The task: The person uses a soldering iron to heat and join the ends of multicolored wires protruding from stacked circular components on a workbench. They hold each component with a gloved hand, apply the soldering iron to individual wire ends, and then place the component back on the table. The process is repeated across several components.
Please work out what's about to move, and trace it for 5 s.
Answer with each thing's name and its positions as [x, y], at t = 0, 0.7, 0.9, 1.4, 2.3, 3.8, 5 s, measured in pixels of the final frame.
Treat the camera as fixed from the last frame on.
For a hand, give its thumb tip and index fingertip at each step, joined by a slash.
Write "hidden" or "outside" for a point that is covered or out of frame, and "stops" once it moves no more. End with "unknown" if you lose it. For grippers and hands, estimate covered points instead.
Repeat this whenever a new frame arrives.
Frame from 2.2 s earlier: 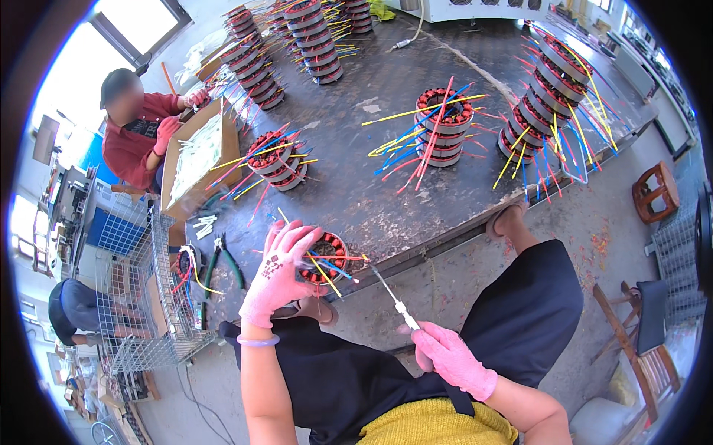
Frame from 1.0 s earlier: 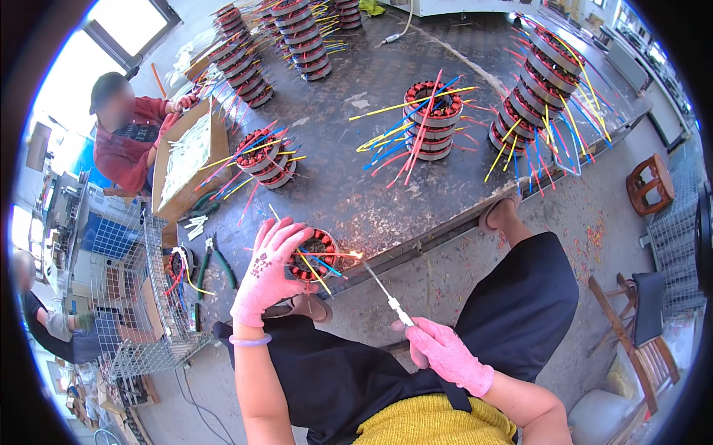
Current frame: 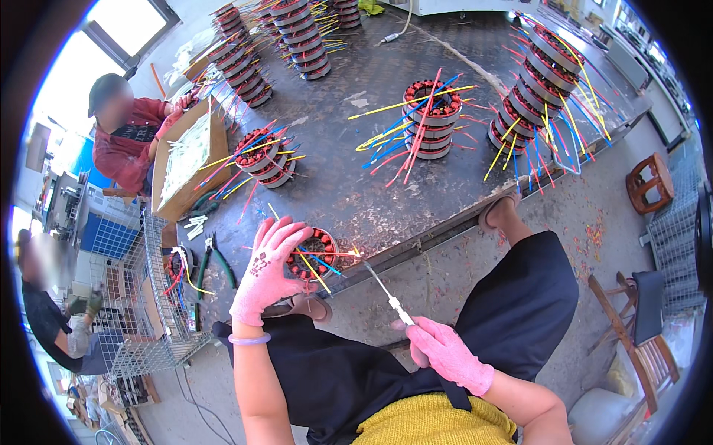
soldering torch with thin metal nozzle: [403, 315] [403, 315] [402, 315] [402, 315] [401, 315] [450, 301] [454, 302]
round red-coil stator with colored wires: [311, 254] [312, 254] [311, 254] [310, 254] [310, 254] [221, 168] [249, 148]
left hand: [313, 286]/[312, 231] [309, 285]/[311, 230] [310, 286]/[311, 231] [310, 285]/[311, 231] [312, 286]/[312, 230] [243, 200]/[215, 155] [258, 166]/[237, 135]
right hand: [411, 328]/[394, 328] [409, 330]/[393, 328] [410, 328]/[393, 328] [409, 330]/[391, 328] [408, 329]/[392, 327] [457, 316]/[436, 315] [466, 309]/[465, 338]

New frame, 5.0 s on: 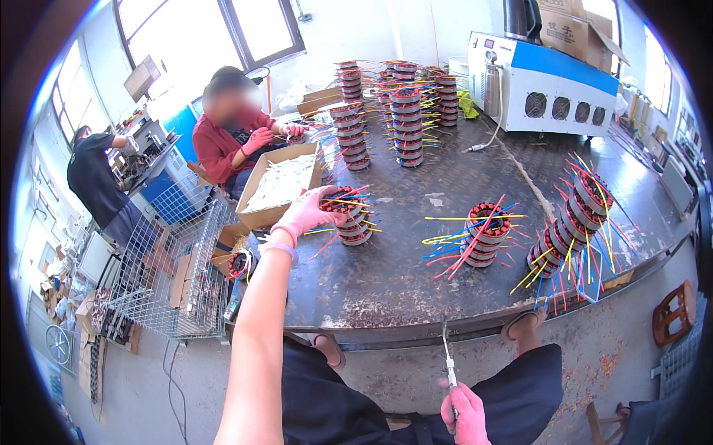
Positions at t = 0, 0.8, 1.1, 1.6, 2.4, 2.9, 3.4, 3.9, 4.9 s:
soldering torch with thin metal nozzle: [452, 377] [500, 378] [508, 380] [450, 382] [421, 388] [422, 389] [412, 391] [406, 392] [404, 390]
round red-coil stator with colored wires: [489, 221] [489, 221] [481, 222] [360, 303] [351, 304] stops
left hand: [342, 222]/[334, 189] [490, 242]/[470, 196] [495, 247]/[478, 203] [369, 328]/[368, 278] [354, 329]/[362, 281] [378, 329]/[366, 276] [354, 329]/[358, 277] [351, 328]/[356, 279] unknown
right hand: [459, 385]/[450, 409] [499, 387]/[484, 400] [509, 390]/[501, 413] [450, 396]/[438, 389] [423, 401]/[410, 398] [425, 400]/[410, 399] [413, 403]/[403, 400] [407, 404]/[396, 400] [405, 402]/[393, 399]

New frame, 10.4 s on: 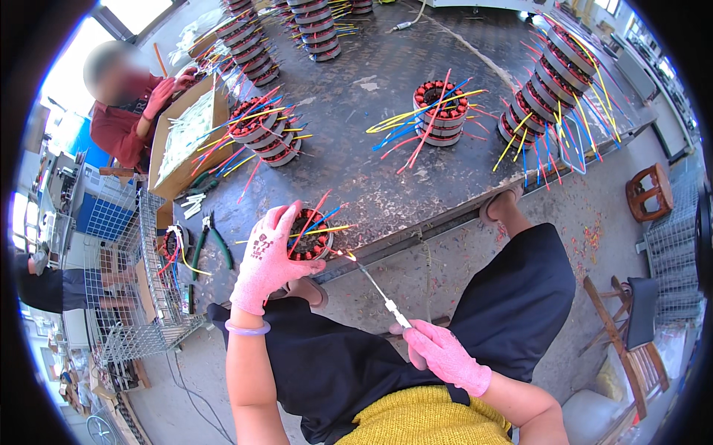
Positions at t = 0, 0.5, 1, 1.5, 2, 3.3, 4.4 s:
soldering torch with thin metal nozzle: [401, 317] [401, 319] [401, 317] [401, 318] [402, 318] [402, 317] [437, 296]
round red-coil stator with colored wires: [306, 236] [306, 236] [306, 235] [306, 235] [306, 235] [307, 235] [263, 225]
right hand: [407, 332]/[391, 333] [409, 333]/[393, 334] [408, 333]/[392, 335] [408, 331]/[392, 334] [408, 332]/[392, 330] [408, 332]/[392, 334] [447, 308]/[425, 312]

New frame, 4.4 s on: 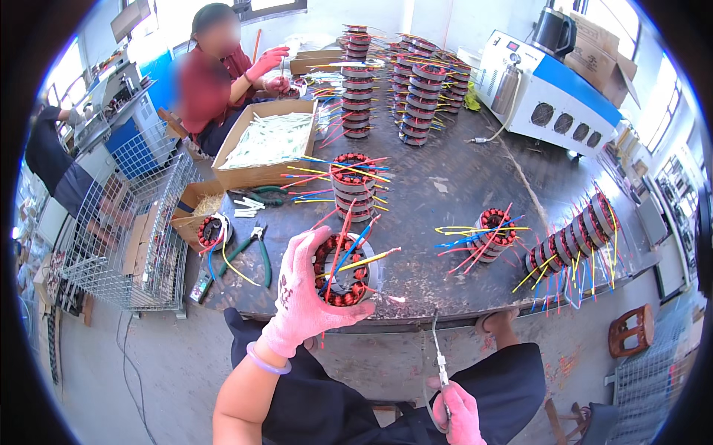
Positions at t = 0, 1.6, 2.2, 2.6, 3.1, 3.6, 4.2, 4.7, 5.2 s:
soldering torch with thin metal nozzle: [443, 374] [443, 376] [441, 378] [440, 377] [439, 377] [440, 378] [419, 379] [409, 380] [409, 380]
round red-coil stator with colored wires: [345, 269] [348, 271] [339, 265] [347, 267] [355, 289] [357, 292] [348, 299] stops
left hand: [368, 308]/[327, 229] [373, 305]/[337, 235] [367, 300]/[320, 224] [366, 303]/[334, 229] [366, 316]/[355, 264] [372, 318]/[356, 267] [346, 326]/[363, 271] stops
right hand: [450, 385]/[428, 384] [447, 386]/[427, 385] [445, 387]/[427, 388] [444, 389]/[426, 390] [443, 390]/[425, 388] [446, 388]/[424, 389] [422, 394]/[407, 387] [414, 395]/[397, 391] [413, 394]/[397, 389]

